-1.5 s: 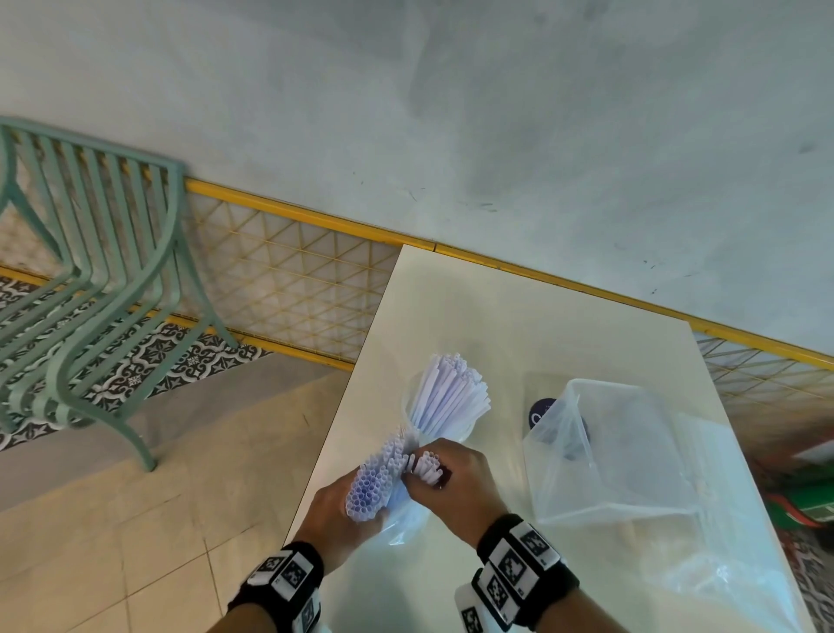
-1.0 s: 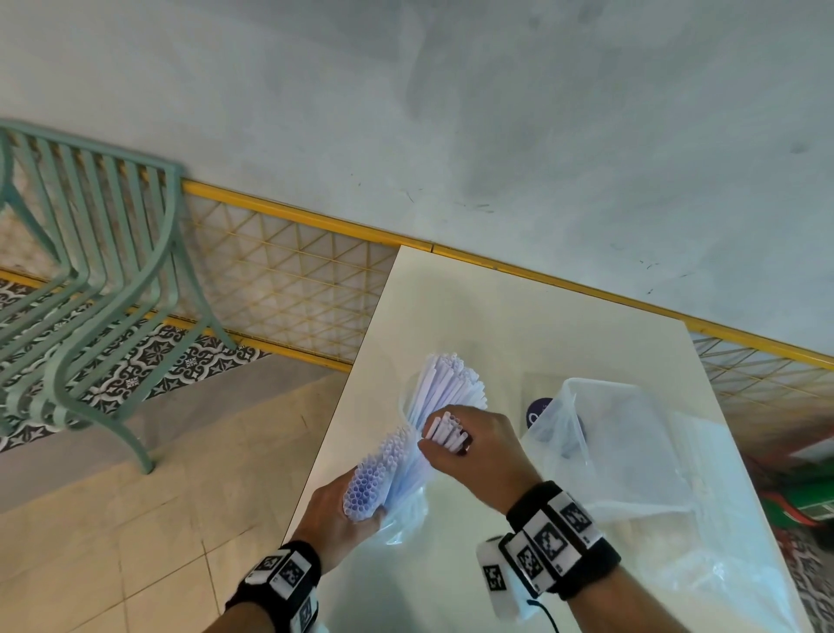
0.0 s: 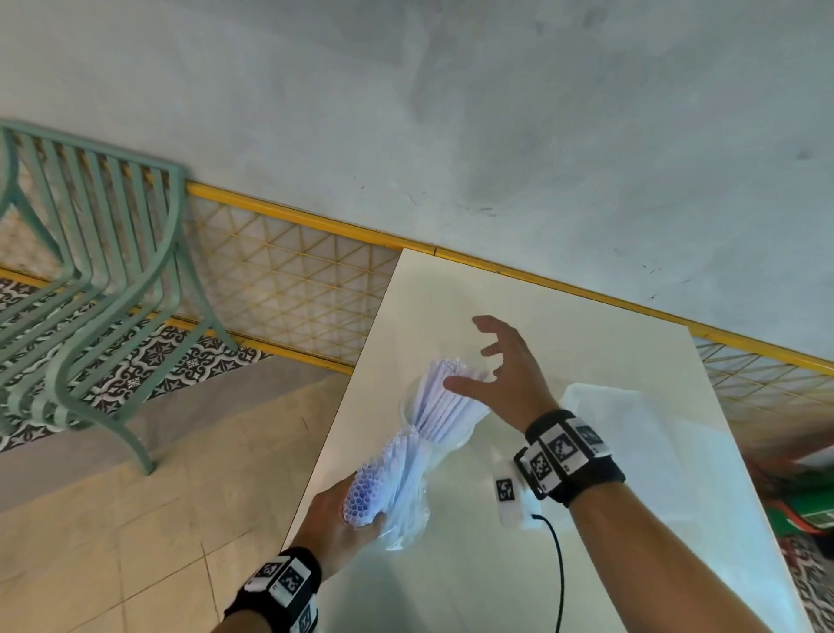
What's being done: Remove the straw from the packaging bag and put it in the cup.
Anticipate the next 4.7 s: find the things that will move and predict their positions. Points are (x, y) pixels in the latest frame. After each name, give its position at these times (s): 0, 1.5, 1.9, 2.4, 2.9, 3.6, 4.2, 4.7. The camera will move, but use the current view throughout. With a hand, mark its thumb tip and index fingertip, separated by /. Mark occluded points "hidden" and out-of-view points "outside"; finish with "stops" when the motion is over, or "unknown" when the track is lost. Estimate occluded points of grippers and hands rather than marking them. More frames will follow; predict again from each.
bunch of white wrapped straws: hidden hidden hidden hidden (429, 495) (443, 478) (443, 469) (453, 443)
left hand: (388, 516)/(381, 487) (383, 513)/(377, 492) (393, 531)/(390, 514) (418, 532)/(400, 474) (399, 517)/(392, 499) (399, 521)/(388, 503) (402, 525)/(391, 504) (401, 522)/(390, 494)
right hand: (448, 382)/(470, 326) (447, 453)/(434, 439) (416, 507)/(418, 469) (410, 510)/(401, 478) (410, 496)/(403, 486) (431, 489)/(441, 494) (429, 471)/(439, 482) (440, 437)/(456, 442)

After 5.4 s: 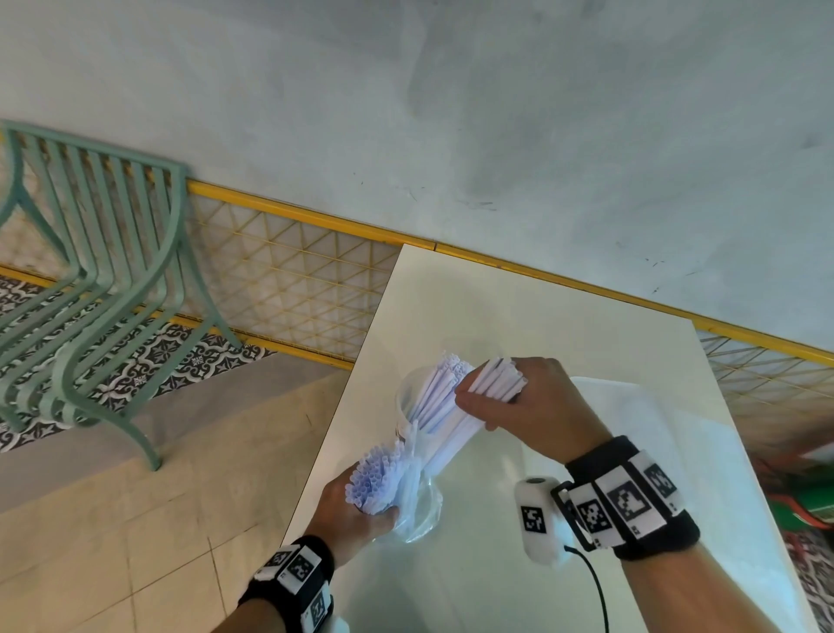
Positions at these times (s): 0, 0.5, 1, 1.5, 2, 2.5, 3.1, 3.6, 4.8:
clear plastic bag of wrapped straws: (394, 489) (395, 485) (395, 486) (394, 486) (394, 482) (392, 486) (400, 489) (428, 526) (442, 524)
bunch of white wrapped straws: (467, 415) (493, 353) hidden hidden hidden hidden hidden hidden hidden
left hand: (398, 514)/(392, 483) (397, 514)/(393, 482) (396, 512)/(391, 484) (396, 511)/(392, 478) (394, 508)/(392, 476) (396, 511)/(390, 480) (410, 511)/(397, 484) (435, 548)/(429, 518) (456, 539)/(444, 504)
right hand: (465, 397)/(469, 397) (495, 328)/(492, 328) (445, 367)/(487, 308) (395, 386)/(415, 334) (430, 367)/(425, 361) (440, 456)/(429, 437) (473, 467)/(456, 459) (450, 535)/(441, 467) (458, 499)/(479, 505)

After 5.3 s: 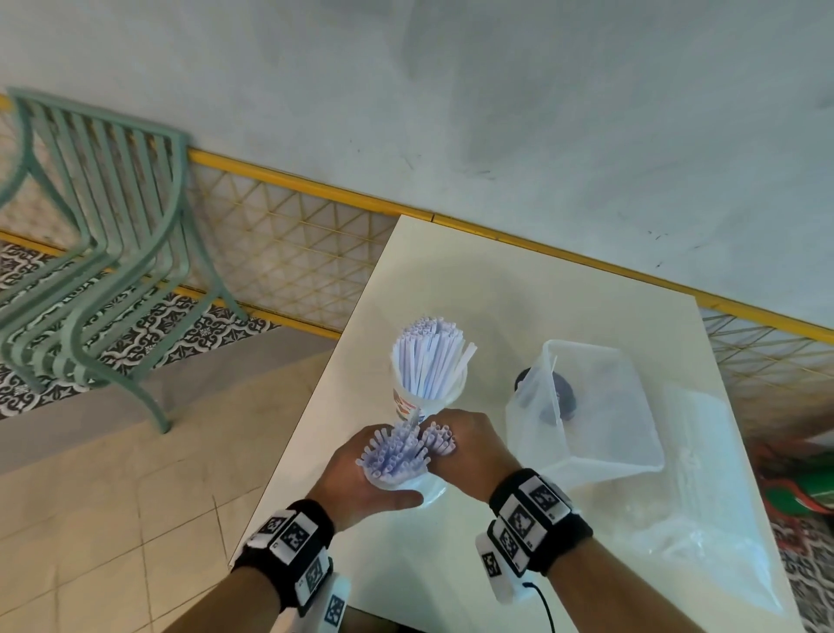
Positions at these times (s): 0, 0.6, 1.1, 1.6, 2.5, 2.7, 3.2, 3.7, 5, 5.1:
bunch of white wrapped straws: (439, 440) (419, 448) (433, 445) (470, 338) hidden hidden hidden hidden hidden hidden
left hand: (426, 499)/(407, 437) (412, 487)/(408, 450) (412, 466)/(405, 445) stops
right hand: (413, 451)/(420, 441) (393, 472)/(395, 448) (419, 456)/(436, 459) (464, 312)/(471, 313) (402, 363)/(428, 297) (392, 349)/(401, 289) (413, 338)/(405, 314) (401, 465)/(395, 417) (416, 457)/(429, 454) (417, 452)/(438, 454)

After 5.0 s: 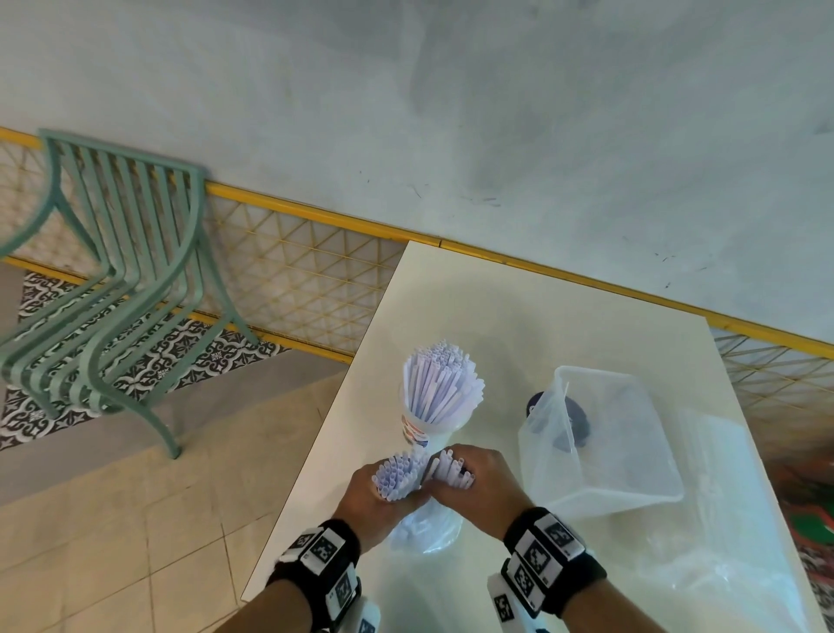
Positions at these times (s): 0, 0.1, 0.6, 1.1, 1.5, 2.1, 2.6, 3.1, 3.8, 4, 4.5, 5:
bunch of white wrapped straws: (450, 470) (450, 470) (473, 407) (452, 347) hidden hidden hidden hidden hidden hidden hidden hidden
bunch of white wrapped straws: hidden hidden hidden hidden hidden hidden hidden hidden (434, 465) (435, 463) (436, 463) (454, 422)
left hand: (429, 493)/(425, 472) (427, 493)/(424, 471) (419, 491)/(421, 483) (421, 491)/(421, 483) (418, 491)/(421, 485) (418, 491)/(420, 485) (419, 490)/(419, 484) (420, 478)/(417, 461) (434, 484)/(421, 484) (426, 483)/(422, 477) (429, 474)/(420, 476) (418, 476)/(423, 468)
right hand: (429, 487)/(443, 484) (430, 482)/(452, 484) (473, 375)/(481, 373) (449, 323)/(464, 328) (435, 383)/(449, 320) (404, 386)/(395, 346) (412, 372)/(410, 338) (440, 458)/(415, 417) (408, 479)/(419, 460) (410, 475)/(423, 464) (412, 477)/(418, 460) (444, 400)/(465, 404)

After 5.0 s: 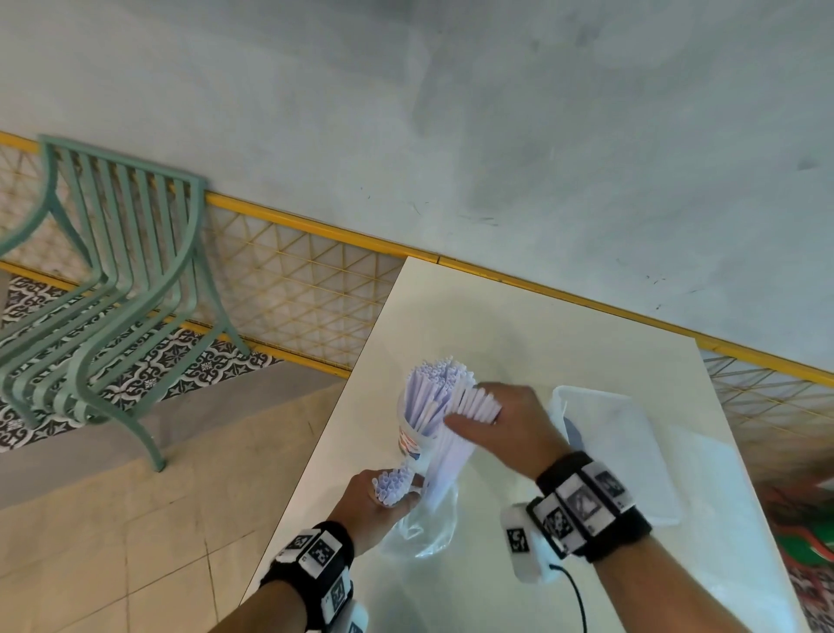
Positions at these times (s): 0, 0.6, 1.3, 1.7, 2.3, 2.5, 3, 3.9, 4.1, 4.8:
bunch of white wrapped straws: (457, 441) (441, 396) hidden hidden hidden hidden hidden hidden hidden hidden
bunch of white wrapped straws: hidden hidden hidden hidden hidden hidden (429, 474) (452, 426) (459, 392) (456, 380)
right hand: (447, 419)/(468, 423) (428, 389)/(440, 360) (404, 405)/(400, 358) (420, 417)/(390, 393) (407, 497)/(400, 447) (398, 497)/(401, 471) (408, 494)/(411, 477) (450, 415)/(454, 401) (450, 381)/(455, 371) (446, 385)/(444, 373)

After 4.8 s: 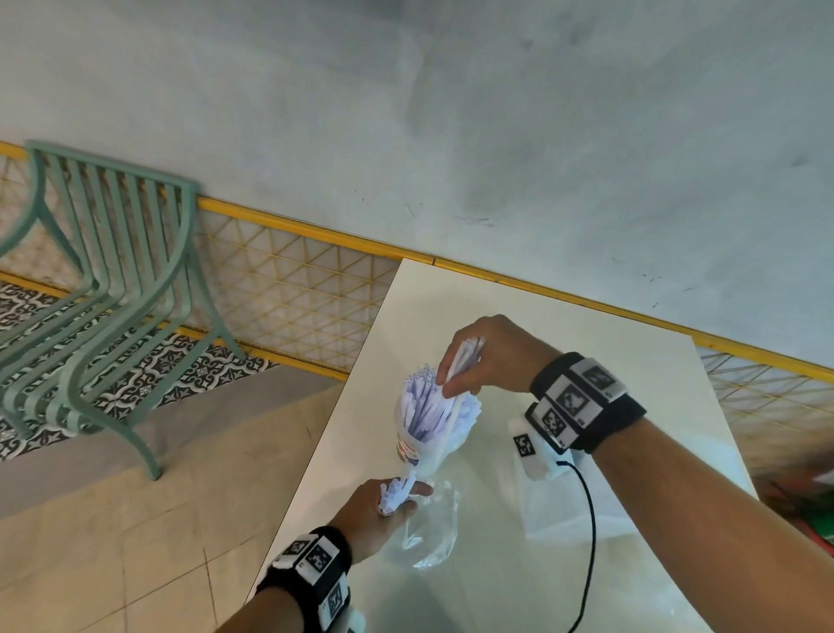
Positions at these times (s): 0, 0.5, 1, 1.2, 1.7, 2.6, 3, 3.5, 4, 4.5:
clear plastic bag of wrapped straws: (418, 521) (419, 521) (418, 520) (418, 521) (416, 520) (410, 528) (406, 537) (406, 538) (415, 527) (415, 527)
bunch of white wrapped straws: hidden hidden hidden hidden hidden hidden (411, 499) (431, 494) (456, 405) (438, 408)
left hand: (416, 501)/(437, 492) (416, 499)/(436, 493) (415, 499)/(435, 491) (414, 499)/(434, 490) (413, 498)/(434, 493) (416, 513)/(410, 518) (399, 525)/(414, 518) (403, 509)/(410, 510) (397, 516)/(430, 500) (394, 514)/(428, 500)
right hand: (444, 392)/(442, 379) (450, 390)/(431, 331) (427, 369)/(420, 353) (418, 376)/(405, 380) (409, 412)/(395, 368) (401, 520)/(393, 474) (387, 512)/(390, 495) (410, 496)/(419, 492) (447, 392)/(452, 382) (426, 409)/(431, 389)

